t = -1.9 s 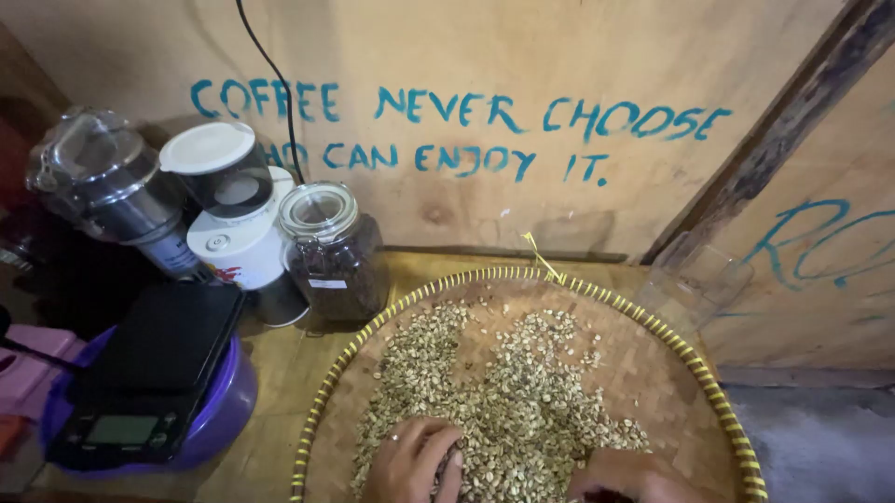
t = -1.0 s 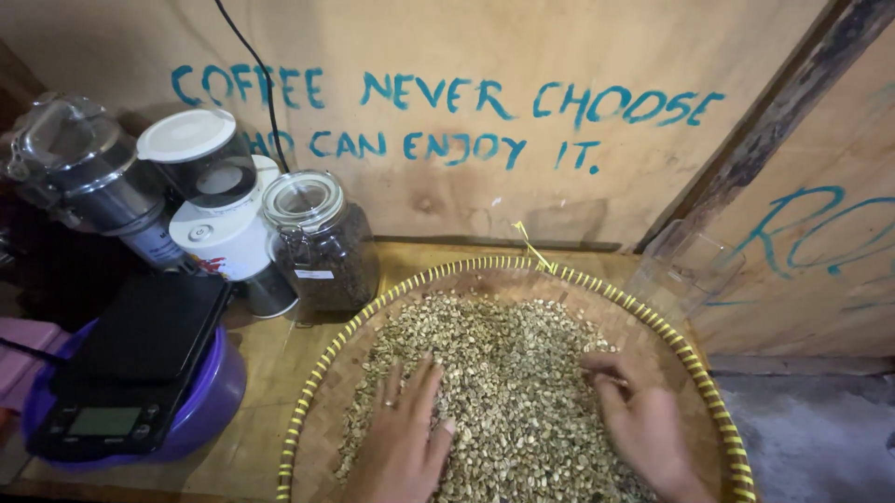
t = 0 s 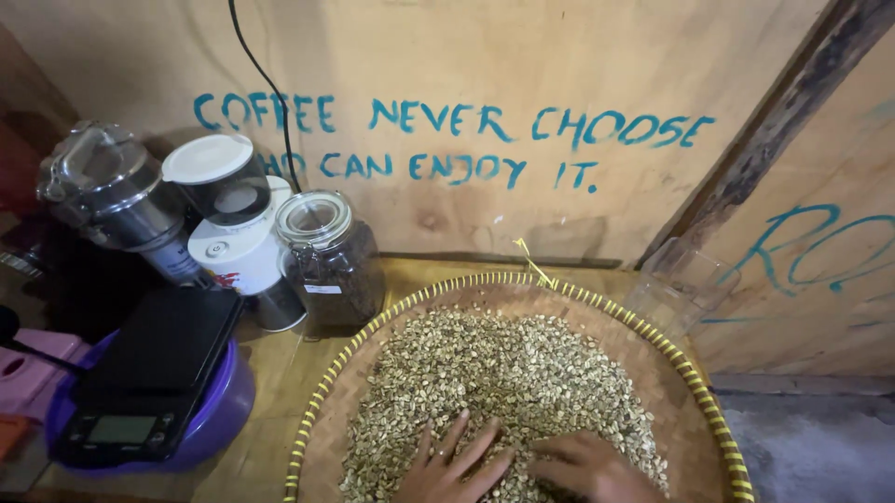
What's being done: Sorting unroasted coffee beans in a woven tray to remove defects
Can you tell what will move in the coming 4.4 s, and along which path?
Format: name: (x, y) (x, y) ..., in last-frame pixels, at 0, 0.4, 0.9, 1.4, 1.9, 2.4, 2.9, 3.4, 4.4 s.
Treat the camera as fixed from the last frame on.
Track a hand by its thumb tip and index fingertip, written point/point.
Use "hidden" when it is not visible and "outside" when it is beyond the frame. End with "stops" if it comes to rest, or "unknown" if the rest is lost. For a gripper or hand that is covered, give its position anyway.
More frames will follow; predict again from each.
left hand: outside/(513, 446) (493, 462)/(489, 417) (473, 458)/(473, 427) (459, 409)/(461, 385) (454, 409)/(453, 403) (447, 409)/(446, 401) (463, 415)/(474, 399) (472, 422)/(474, 411) (458, 387)/(463, 380)
right hand: outside/(525, 469) (529, 472)/(522, 453) (530, 464)/(525, 458) (511, 425)/(491, 380) (529, 425)/(530, 421) (493, 390)/(482, 371) (515, 432)/(515, 428) (524, 398)/(505, 402) (513, 379)/(493, 389)

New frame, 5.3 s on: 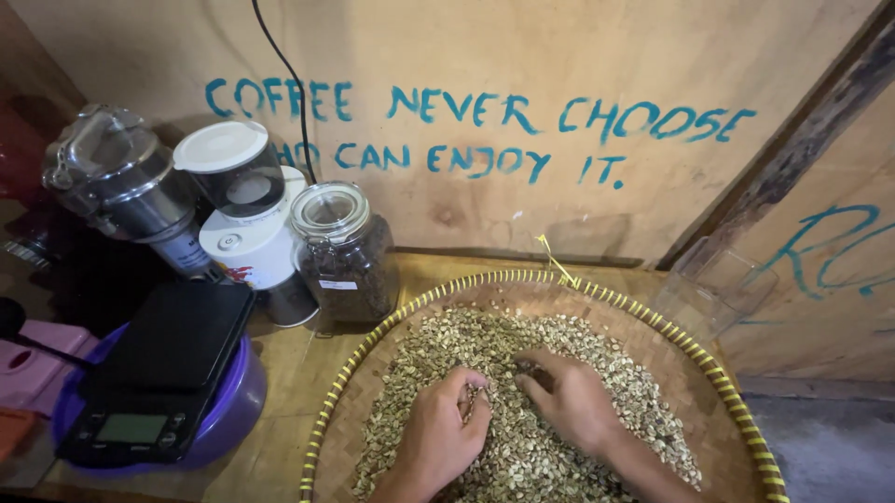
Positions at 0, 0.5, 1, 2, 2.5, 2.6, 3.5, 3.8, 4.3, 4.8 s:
left hand: (486, 399)/(487, 385) (517, 365)/(515, 373) (496, 360)/(497, 380) (524, 396)/(520, 410) (506, 384)/(520, 384) (510, 382)/(525, 391) (504, 351)/(496, 341) (496, 364)/(498, 347) (540, 395)/(536, 395) (484, 448)/(490, 453)
right hand: (521, 380)/(512, 359) (568, 373)/(555, 363) (534, 373)/(529, 363) (579, 374)/(566, 386) (557, 380)/(550, 401) (554, 385)/(537, 414) (565, 366)/(581, 402) (565, 369)/(577, 400) (550, 385)/(534, 404) (531, 420)/(528, 428)

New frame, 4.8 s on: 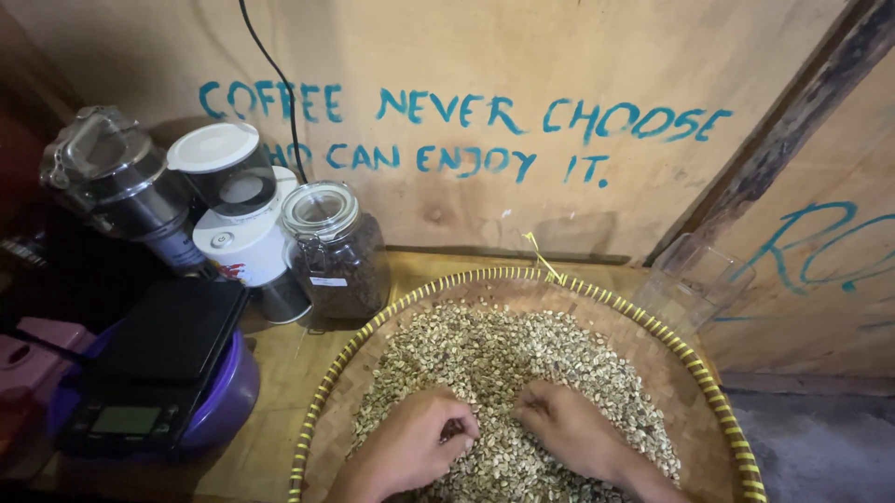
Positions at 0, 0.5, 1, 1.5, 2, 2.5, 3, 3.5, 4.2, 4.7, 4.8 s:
pile of unroasted coffee beans: (508, 416) (508, 414) (506, 410) (507, 415) (506, 416) (505, 419) (508, 452) (509, 460) stops
left hand: (467, 439)/(474, 444) (475, 417)/(475, 416) (482, 404)/(477, 396) (481, 402)/(478, 400) (490, 404)/(483, 402) (472, 373)/(472, 387) (470, 397)/(470, 411) (484, 402)/(489, 393) stops
right hand: (516, 413)/(513, 421) (528, 408)/(514, 405) (490, 405)/(486, 400) (504, 394)/(494, 388) (514, 399)/(506, 395) (535, 392)/(528, 389) (546, 400)/(538, 413) (529, 407)/(526, 396) (556, 381)/(540, 376) (537, 403)/(532, 385) (531, 404)/(524, 386)

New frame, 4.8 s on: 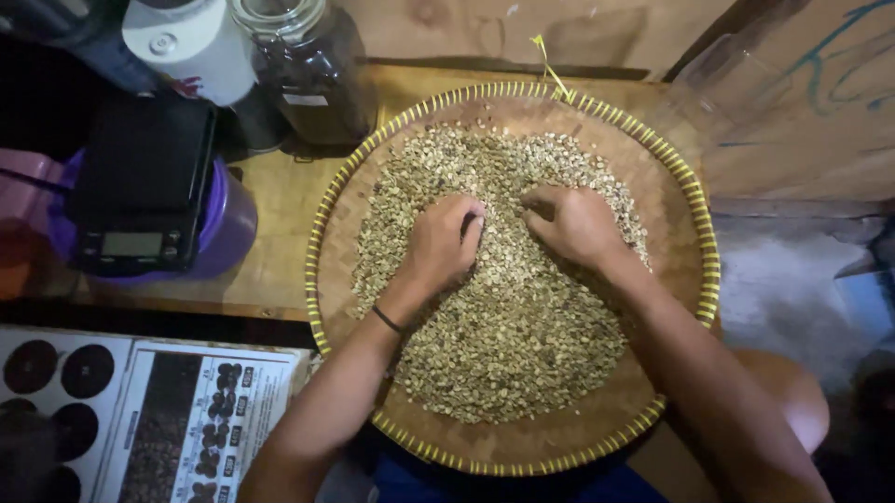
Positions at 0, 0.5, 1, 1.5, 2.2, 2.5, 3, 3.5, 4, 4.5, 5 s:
left hand: (478, 222)/(481, 217) (484, 227)/(485, 222) (517, 254)/(517, 253) (535, 281)/(533, 280) (524, 256)/(515, 250) (514, 235)/(509, 233) (507, 232)/(508, 223) (513, 231)/(513, 223) (522, 229)/(527, 225) (537, 230)/(535, 213) (520, 243)/(504, 193)
right hand: (526, 223)/(520, 207) (548, 250)/(537, 246) (554, 253)/(545, 247) (573, 276)/(560, 269) (554, 257)/(550, 251) (540, 260)/(537, 253) (579, 229)/(563, 233) (548, 275)/(550, 268) (549, 223)/(541, 246) (535, 209)/(540, 234) (568, 222)/(563, 235)

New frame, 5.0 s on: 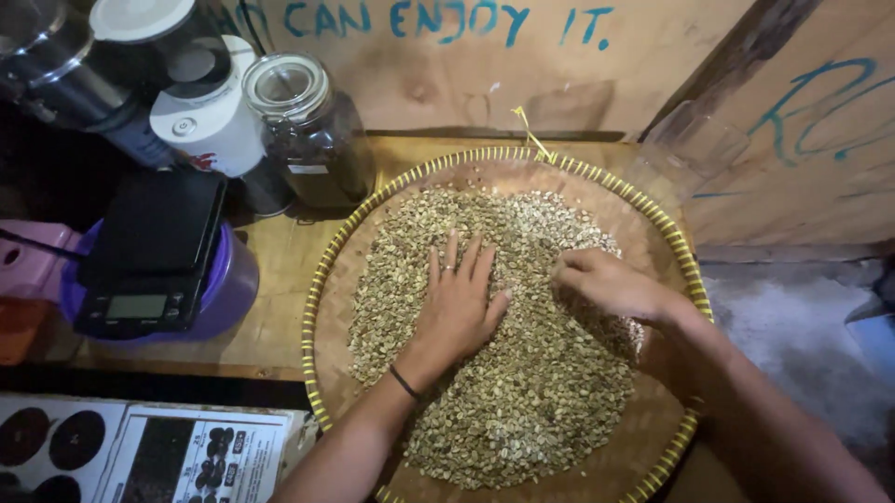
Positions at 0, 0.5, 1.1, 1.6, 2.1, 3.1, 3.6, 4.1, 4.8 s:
left hand: (510, 296)/(493, 248) (509, 295)/(498, 257) (506, 294)/(499, 257) (508, 291)/(499, 252) (509, 292)/(499, 253) (506, 292)/(500, 260) (468, 282)/(455, 243) (505, 281)/(501, 254) (528, 284)/(527, 281)
right hand: (555, 274)/(552, 287) (560, 295)/(554, 302) (611, 193)/(635, 226) (681, 136)/(688, 151) (694, 152)/(681, 153) (593, 225)/(601, 199) (485, 340)/(484, 285) (578, 366)/(538, 353) (562, 276)/(559, 271)

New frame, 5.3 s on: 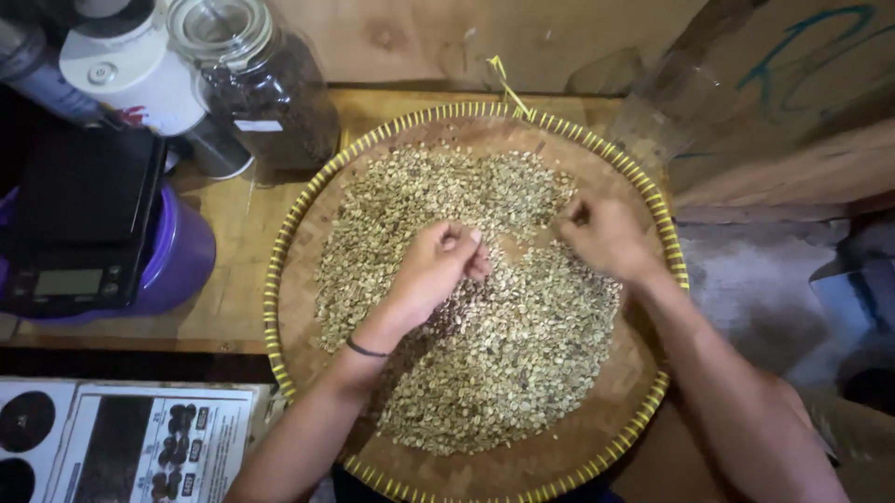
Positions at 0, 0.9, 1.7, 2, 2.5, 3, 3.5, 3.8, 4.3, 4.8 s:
left hand: (474, 237)/(477, 245) (475, 230)/(491, 231) (505, 229)/(502, 233) (483, 219)/(481, 222) (470, 208)/(485, 209) (486, 230)/(487, 233) (488, 221)/(485, 229) (459, 217)/(466, 230) (450, 220)/(454, 218) (455, 230)/(465, 232)
right hand: (554, 233)/(560, 226) (540, 216)/(539, 213) (560, 196)/(561, 207) (537, 232)/(541, 228) (535, 243)/(543, 248) (552, 215)/(546, 228) (541, 210)/(529, 214) (508, 229)/(506, 224) (519, 216)/(512, 219) (496, 238)/(489, 226)

